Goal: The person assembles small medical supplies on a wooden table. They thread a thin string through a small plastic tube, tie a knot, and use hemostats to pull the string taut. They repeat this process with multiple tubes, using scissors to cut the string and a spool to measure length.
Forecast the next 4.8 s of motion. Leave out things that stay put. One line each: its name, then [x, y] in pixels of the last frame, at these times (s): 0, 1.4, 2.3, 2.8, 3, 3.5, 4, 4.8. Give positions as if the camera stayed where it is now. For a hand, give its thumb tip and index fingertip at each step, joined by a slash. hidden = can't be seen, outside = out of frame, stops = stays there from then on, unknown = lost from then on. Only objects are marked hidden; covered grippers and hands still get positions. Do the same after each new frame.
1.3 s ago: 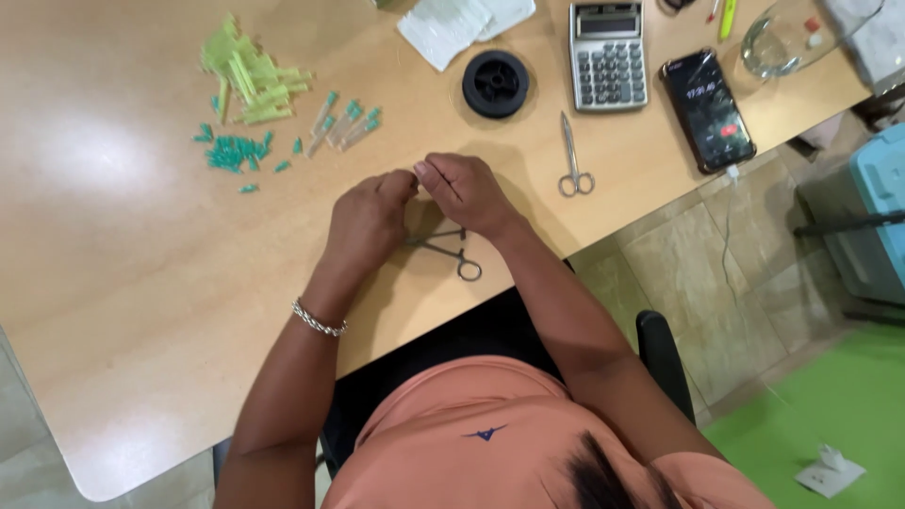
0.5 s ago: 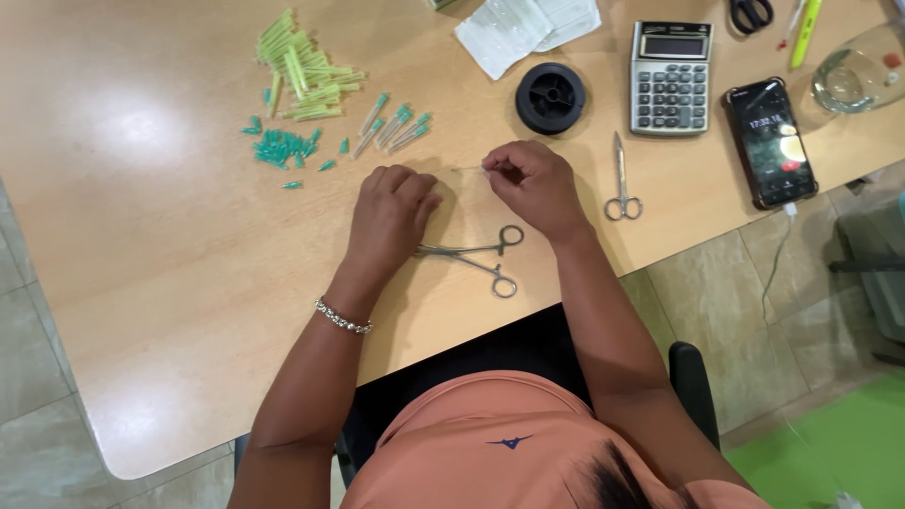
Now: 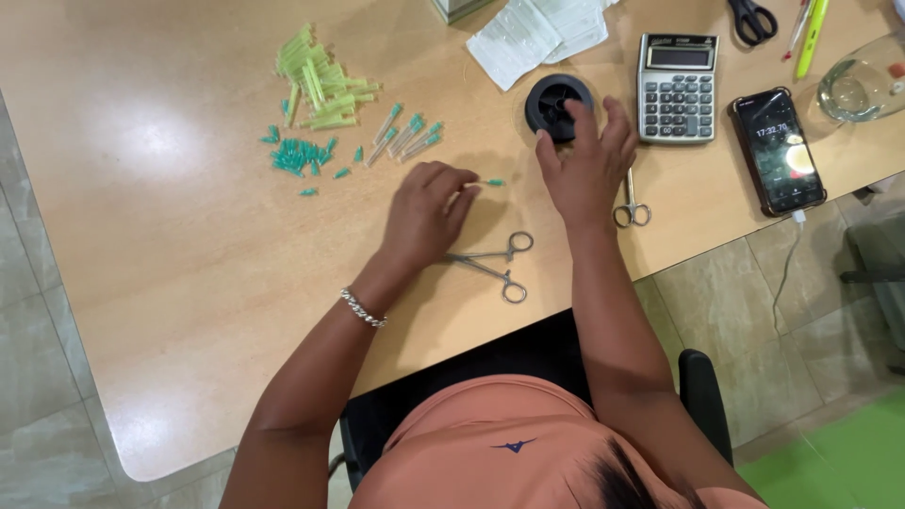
black spool of green line: [559, 109] [531, 143] [615, 145] [640, 176] [639, 204] [699, 218] [656, 226] [605, 207]
left hand: [478, 187]/[477, 177] [517, 218]/[484, 180] [355, 126]/[352, 119] [163, 96]/[158, 99] [101, 104]/[100, 103] outside outside [583, 212]/[607, 182]
right hand: [545, 134]/[573, 103] [571, 176]/[553, 135] [648, 137]/[645, 130] [626, 165]/[648, 136] [632, 195]/[642, 168] [699, 199]/[701, 190] [658, 222]/[654, 205] [583, 202]/[589, 196]

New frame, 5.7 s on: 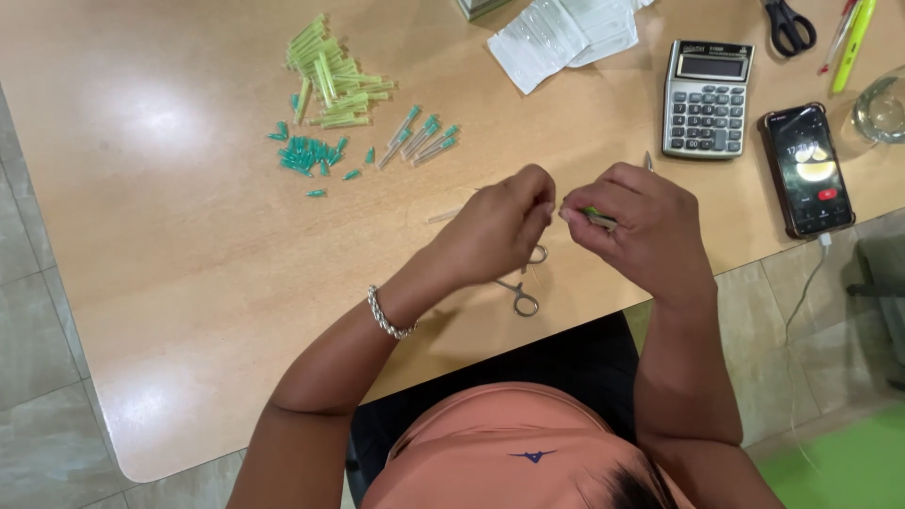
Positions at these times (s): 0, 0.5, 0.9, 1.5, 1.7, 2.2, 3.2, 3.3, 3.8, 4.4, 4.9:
black spool of green line: [600, 219] [568, 121] [563, 113] stops
small steel scissors: [649, 161] [650, 180] [650, 191] [651, 204] [645, 201] [549, 198] [851, 133] [803, 142] [615, 175] [650, 165] [650, 165]
left hand: [550, 210]/[549, 202] [529, 167]/[519, 164] [525, 163]/[515, 161] [526, 162]/[517, 158] [525, 161]/[516, 157] [525, 162]/[515, 158] [445, 94]/[441, 102] [428, 96]/[424, 108] [453, 145]/[449, 144] [525, 157]/[529, 150] [495, 114]/[493, 112]
right hand: [568, 201]/[575, 204] [553, 155]/[550, 153] [612, 173]/[607, 140] [651, 234]/[664, 203] [652, 234]/[662, 215] [547, 211]/[547, 231] [821, 167]/[841, 133] [807, 149]/[821, 130] [632, 178]/[634, 159] [516, 156]/[511, 141] [499, 124]/[494, 112]

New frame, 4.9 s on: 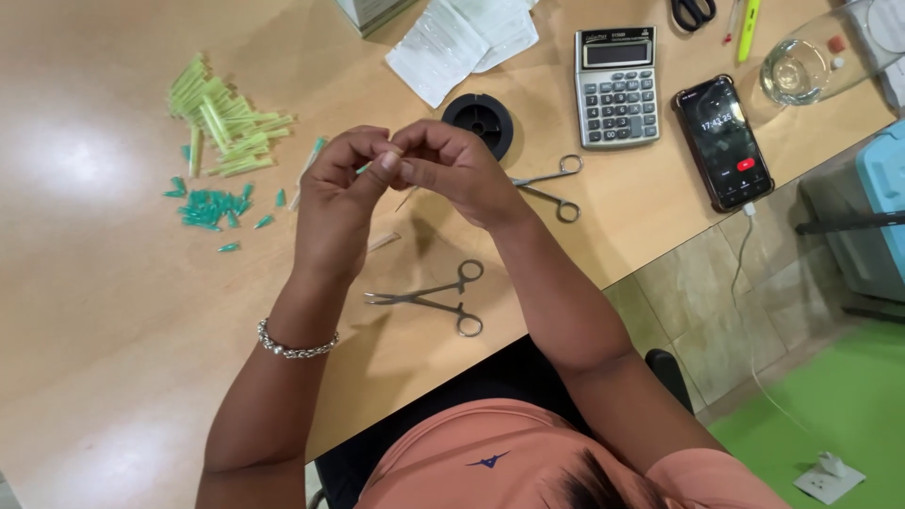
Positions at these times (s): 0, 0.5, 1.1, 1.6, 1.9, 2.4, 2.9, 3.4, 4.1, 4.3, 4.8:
needle with teal hub: [406, 198] [406, 198] [423, 174] [350, 163] [285, 154] [167, 218] [207, 220] [228, 221] stops
left hand: [390, 155]/[387, 153] [397, 181]/[383, 182] [414, 180]/[414, 174] [357, 168]/[378, 144] [292, 160]/[289, 150] [179, 215]/[175, 209] [213, 216]/[209, 202] [229, 218]/[225, 203] [231, 217]/[229, 203] stops
right hand: [395, 165]/[390, 152] [493, 64]/[495, 65] [490, 64]/[493, 51] [484, 67]/[486, 59] [514, 54]/[519, 45] [486, 59]/[493, 64] [306, 214]/[302, 217] stops

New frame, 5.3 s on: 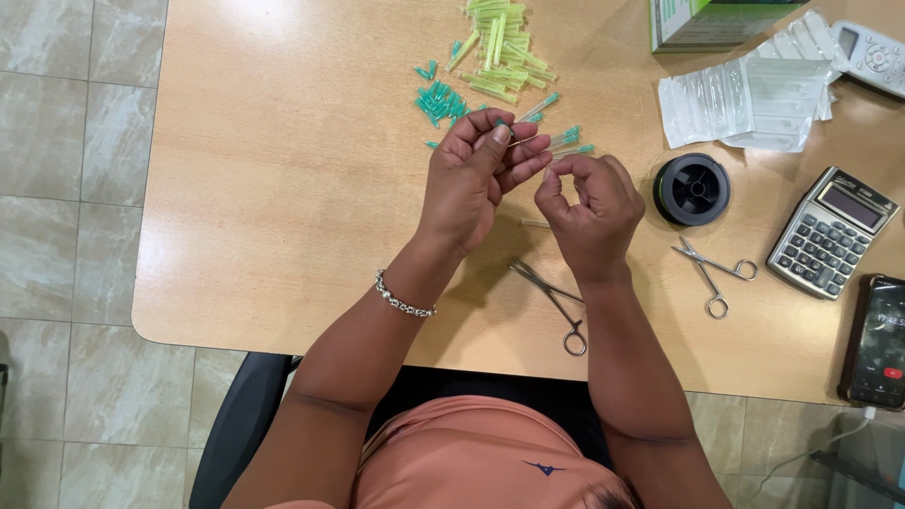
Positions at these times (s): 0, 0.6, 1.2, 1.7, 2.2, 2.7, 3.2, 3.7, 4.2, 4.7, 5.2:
needle with teal hub: [508, 131] [511, 134] [503, 130] [511, 134] [502, 130] [491, 123] [495, 123] [498, 123] [500, 125] [497, 125] [506, 127]
left hand: [502, 128]/[508, 118] [506, 129]/[510, 121] [500, 125]/[505, 117] [506, 130]/[512, 121] [498, 127]/[503, 119] [487, 119]/[490, 110] [491, 120]/[493, 108] stops
right hand: [556, 167]/[556, 170] [554, 169]/[557, 169] [555, 169]/[555, 166] [556, 170]/[555, 171] [546, 162]/[548, 163] [551, 164]/[552, 153] [543, 163]/[551, 148] [534, 170]/[542, 166] [544, 165]/[547, 166] stops

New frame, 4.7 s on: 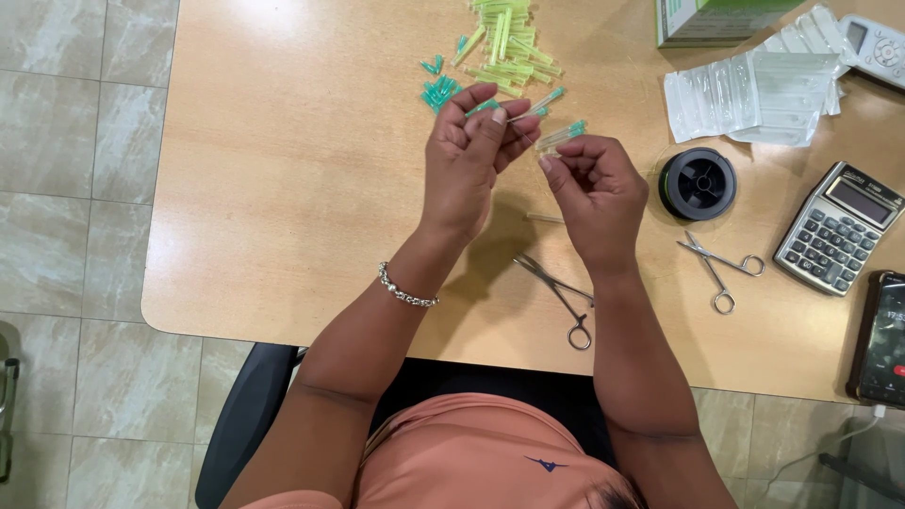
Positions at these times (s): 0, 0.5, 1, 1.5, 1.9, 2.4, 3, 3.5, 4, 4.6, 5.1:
needle with teal hub: [502, 116] [511, 118] [514, 119] [534, 127] [566, 166] [568, 173] [565, 177] [568, 177] [575, 193] stops
left hand: [499, 112]/[494, 92] [505, 115]/[501, 95] [508, 116]/[502, 104] [530, 132]/[529, 122] [563, 173]/[567, 160] [569, 174]/[574, 163] [566, 176]/[568, 167] [568, 179]/[573, 169] [574, 193]/[579, 188] [574, 188]/[577, 183] [575, 188]/[576, 179]
right hand: [548, 160]/[562, 152] [550, 159]/[559, 158] [545, 158]/[555, 161] [549, 156]/[578, 135] [647, 129]/[652, 130] [774, 106]/[790, 116] [782, 115]/[780, 115] [578, 151]/[574, 137] [574, 157]/[596, 117] [571, 158]/[583, 128] [582, 152]/[597, 126]

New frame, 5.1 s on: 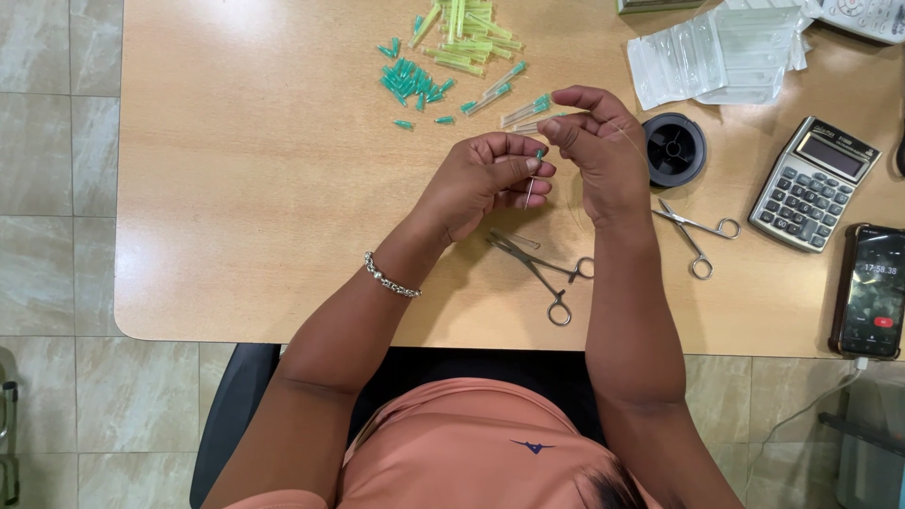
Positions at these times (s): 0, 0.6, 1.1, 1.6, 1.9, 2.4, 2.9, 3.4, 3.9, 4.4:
needle with teal hub: [536, 167] [537, 167] [538, 168] [537, 167] [537, 168] [538, 167] [537, 158] [499, 113] [518, 137] [529, 138]
left hand: [538, 163]/[540, 154] [538, 165]/[541, 156] [539, 166]/[542, 155] [538, 167]/[544, 156] [540, 167]/[545, 156] [540, 170]/[546, 157] [540, 163]/[550, 147] [501, 120]/[502, 108] [514, 131]/[509, 121] [523, 140]/[517, 127]
right hand: [543, 125]/[557, 98] [546, 122]/[565, 97] [548, 118]/[564, 103] [547, 119]/[561, 107] [547, 119]/[561, 108] [546, 119]/[558, 109] [556, 113]/[569, 88] [599, 270]/[593, 227] [574, 306]/[575, 273] [568, 313]/[567, 272]

